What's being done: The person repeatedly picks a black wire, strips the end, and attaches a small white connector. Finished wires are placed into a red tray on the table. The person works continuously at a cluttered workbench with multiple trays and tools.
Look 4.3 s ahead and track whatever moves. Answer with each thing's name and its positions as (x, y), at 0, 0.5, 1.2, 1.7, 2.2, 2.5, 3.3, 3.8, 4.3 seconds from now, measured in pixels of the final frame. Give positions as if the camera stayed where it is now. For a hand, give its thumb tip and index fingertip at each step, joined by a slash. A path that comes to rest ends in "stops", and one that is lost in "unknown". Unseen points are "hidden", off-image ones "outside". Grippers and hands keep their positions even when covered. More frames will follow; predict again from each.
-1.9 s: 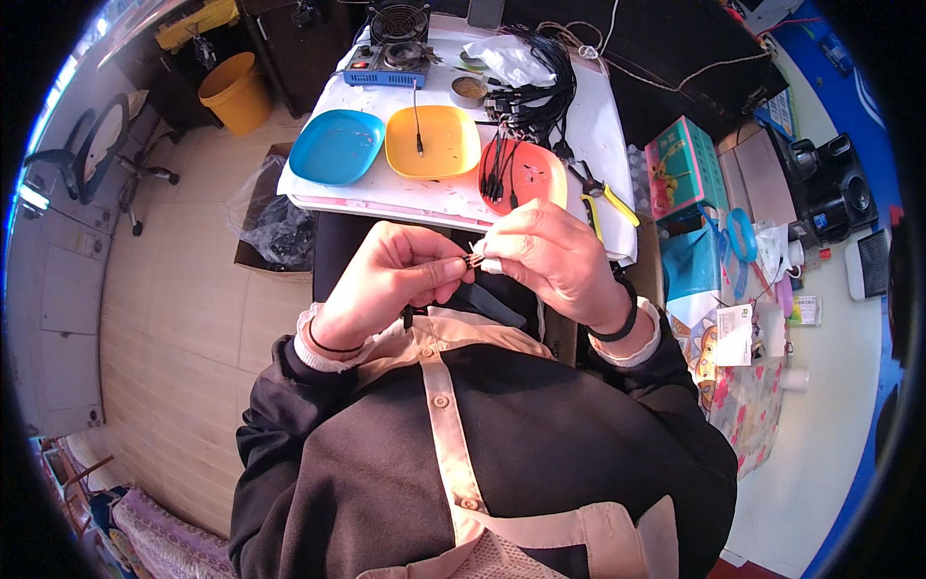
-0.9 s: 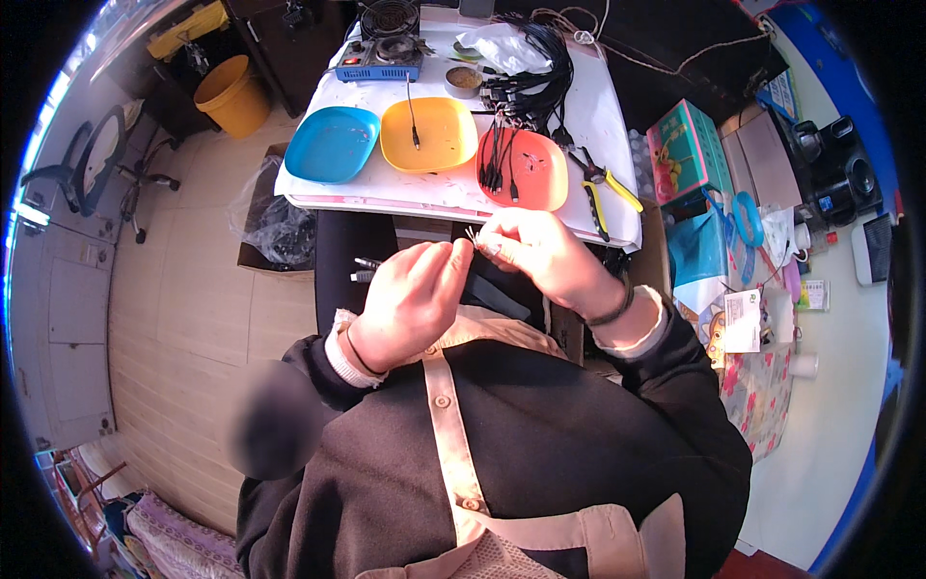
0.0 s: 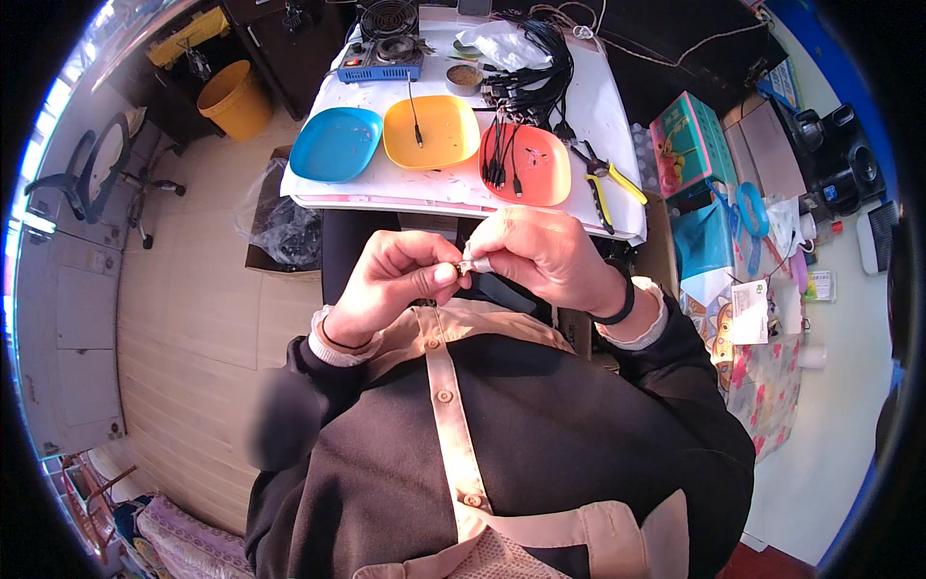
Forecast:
black USB cable: (451, 271) (450, 271) (451, 266) (453, 264) (438, 301) (442, 298) (420, 156) (376, 195) (372, 200)
left hand: (454, 272)/(465, 273) (448, 269)/(455, 267) (449, 262)/(457, 257) (454, 261)/(460, 259) (457, 257)/(467, 261) (458, 254)/(468, 259) (433, 117)/(440, 120) (455, 80)/(451, 84) (453, 89)/(450, 93)
right hand: (479, 266)/(470, 249) (498, 261)/(499, 233) (485, 260)/(479, 238) (488, 261)/(479, 260) (483, 264)/(485, 250) (481, 265)/(480, 245) (488, 121)/(482, 114) (517, 140)/(509, 136) (525, 142)/(516, 136)

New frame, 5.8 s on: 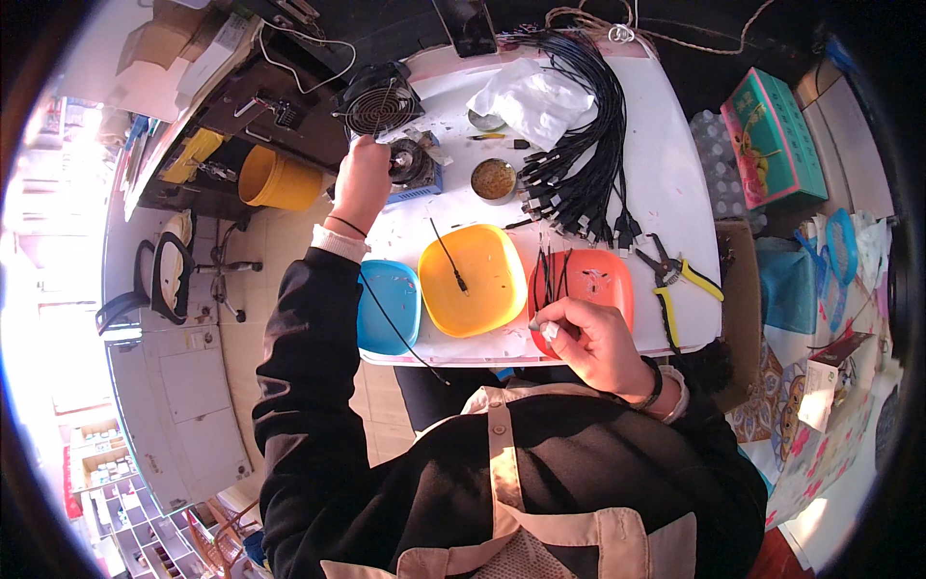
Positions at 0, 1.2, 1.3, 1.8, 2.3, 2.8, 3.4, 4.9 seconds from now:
clear plastic bag of wires: (353, 322) (353, 322) (353, 322) (353, 322) (353, 322) (369, 303) (357, 313) (382, 282)
left hand: (386, 161)/(384, 161) (448, 388)/(454, 367) (411, 388)/(417, 373) (399, 389)/(404, 378) (393, 378)/(400, 368) (352, 330)/(332, 336) (358, 349)/(359, 355) (394, 310)/(392, 309)
right hand: (548, 333)/(542, 321) (816, 395)/(795, 398) (766, 301)/(751, 313) (682, 283)/(679, 270) (547, 254)/(573, 255) (591, 243)/(611, 252) (594, 267)/(602, 265) (623, 327)/(624, 323)

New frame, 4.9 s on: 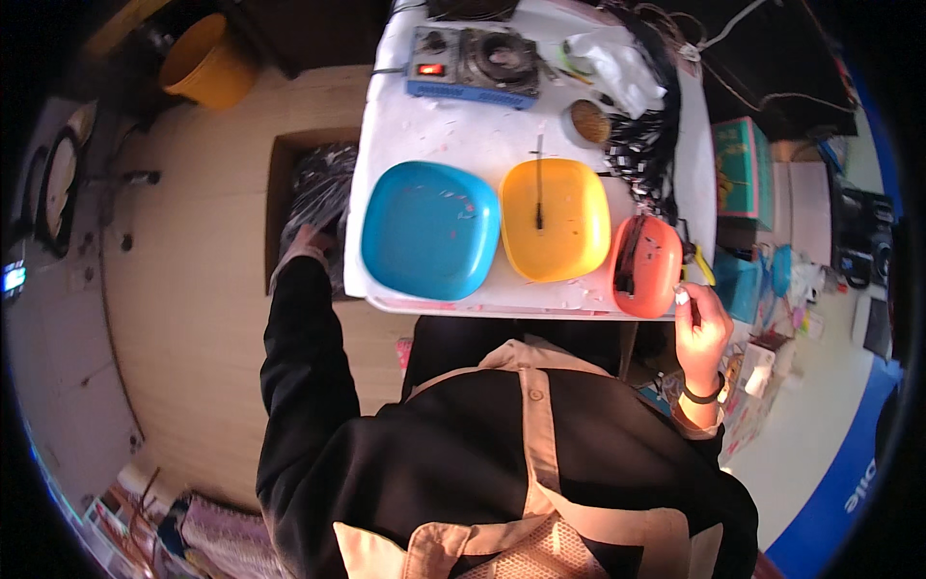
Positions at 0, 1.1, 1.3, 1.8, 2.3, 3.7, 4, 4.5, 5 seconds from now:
clear plastic bag of wires: (321, 203) (314, 248) stops
bundle of short black wires: hidden (301, 336) (366, 395) (531, 387) (544, 372) (547, 389) stops
left hand: (329, 239)/(324, 237) (305, 340)/(312, 327) (382, 422)/(390, 384) (543, 405)/(553, 370) (550, 391)/(559, 361) (548, 420)/(541, 348) (570, 419)/(533, 322) (569, 408)/(565, 394) (565, 411)/(564, 393)
right hand: (682, 294)/(684, 290) (605, 345)/(603, 342) (538, 355)/(527, 315) (661, 339)/(655, 335) (591, 356)/(582, 349) (542, 382)/(533, 366) (537, 395)/(535, 366) (571, 380)/(578, 360) (583, 376)/(585, 365)

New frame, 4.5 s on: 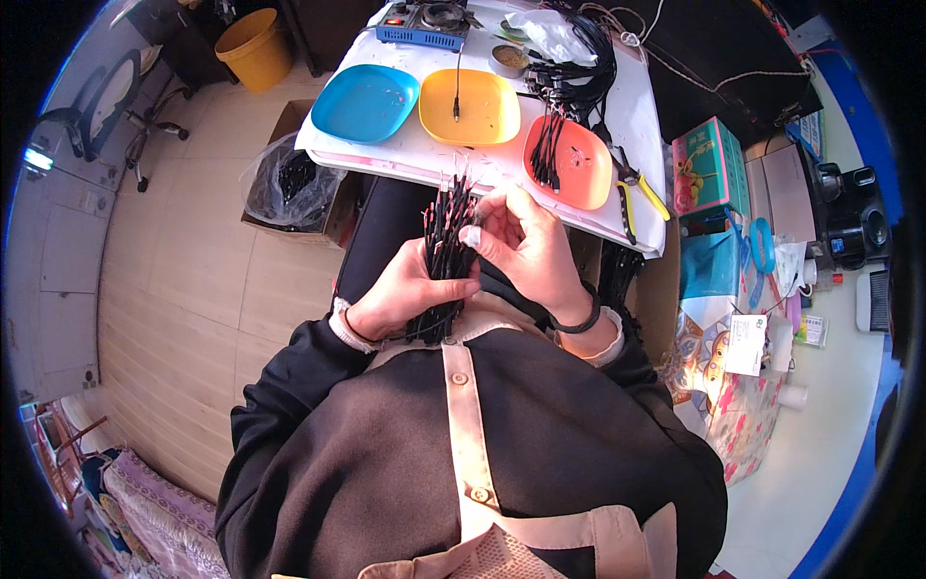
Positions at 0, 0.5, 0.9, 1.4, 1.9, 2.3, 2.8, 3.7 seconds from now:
left hand: (479, 287)/(475, 271) (474, 292)/(474, 270) (463, 294)/(469, 266) (464, 289)/(466, 262) (465, 287)/(466, 266) (467, 288)/(468, 268) (464, 283)/(467, 260) (472, 317)/(478, 290)
right hand: (472, 232)/(482, 213) (486, 228)/(489, 215) (472, 235)/(473, 216) (471, 217)/(483, 199) (513, 212)/(513, 184) (477, 224)/(473, 216) (586, 200)/(587, 187) (457, 228)/(433, 207)

